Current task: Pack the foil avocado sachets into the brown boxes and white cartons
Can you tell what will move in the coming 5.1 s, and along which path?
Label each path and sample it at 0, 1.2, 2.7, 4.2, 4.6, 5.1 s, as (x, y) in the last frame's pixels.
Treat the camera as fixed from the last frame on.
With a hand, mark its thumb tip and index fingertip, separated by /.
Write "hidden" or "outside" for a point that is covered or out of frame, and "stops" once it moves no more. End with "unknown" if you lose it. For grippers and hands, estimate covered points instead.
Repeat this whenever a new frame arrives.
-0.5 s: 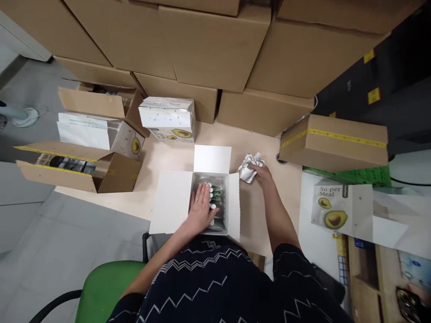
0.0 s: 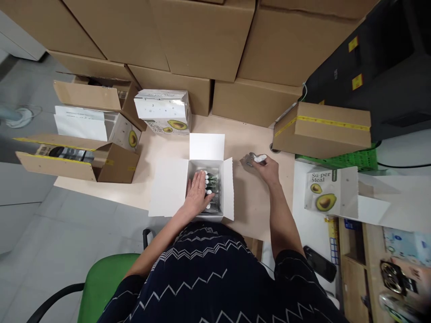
silver foil spout pouch: (252, 162) (203, 168) hidden hidden hidden hidden
left hand: (210, 192)/(204, 171) (210, 194)/(203, 173) (177, 222)/(194, 212) (195, 208)/(200, 197) (197, 207)/(200, 197) (191, 207)/(182, 190)
right hand: (251, 159)/(255, 159) (205, 170)/(202, 168) (220, 193)/(215, 183) (226, 151)/(229, 141) (224, 160)/(217, 164) (220, 175)/(215, 175)

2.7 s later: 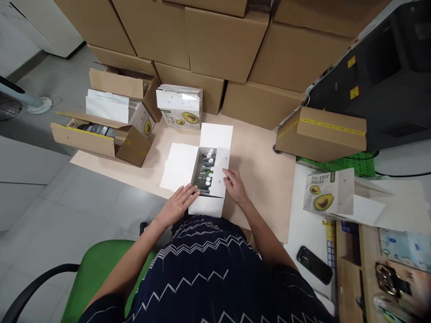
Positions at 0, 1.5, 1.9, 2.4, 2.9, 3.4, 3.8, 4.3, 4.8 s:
left hand: (183, 201)/(200, 193) (201, 189)/(207, 181) (203, 189)/(207, 180) (199, 183)/(193, 166) (196, 183)/(197, 171) (201, 182)/(206, 181) (200, 180)/(205, 173) (193, 200)/(194, 200) (210, 180)/(211, 171)
right hand: (225, 178)/(221, 170) (234, 141)/(237, 135) (232, 146)/(225, 152) (227, 160)/(222, 162) (234, 175)/(235, 176) (233, 172)/(230, 168) (219, 161)/(217, 160) (213, 180)/(213, 175) (224, 166)/(218, 156)

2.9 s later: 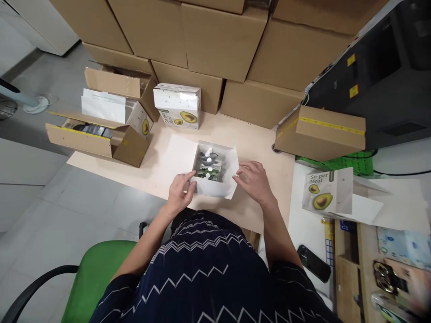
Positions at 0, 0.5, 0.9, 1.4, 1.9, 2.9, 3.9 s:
left hand: (195, 183)/(196, 171) (200, 182)/(204, 181) (199, 180)/(204, 173) (192, 200)/(193, 200) (208, 179)/(210, 170) (200, 169)/(194, 157) (197, 160)/(195, 150)
right hand: (233, 175)/(234, 176) (232, 172)/(229, 168) (218, 160)/(216, 159) (212, 180)/(212, 174) (223, 166)/(217, 156) (219, 172)/(218, 162) (222, 167)/(220, 158)

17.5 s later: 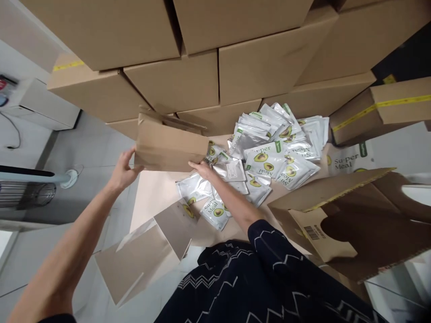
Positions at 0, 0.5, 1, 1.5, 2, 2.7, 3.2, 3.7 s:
white avocado carton: (148, 247) (148, 247) (148, 247) (148, 247) (148, 247) (148, 247) (141, 247) (136, 160)
open brown cardboard box: (171, 144) (270, 125) hidden hidden (264, 215) (257, 215) (255, 210) (242, 197)
left hand: (144, 168)/(140, 150) (307, 145)/(294, 144) unknown
right hand: (188, 163)/(189, 159) (215, 166)/(203, 171) unknown

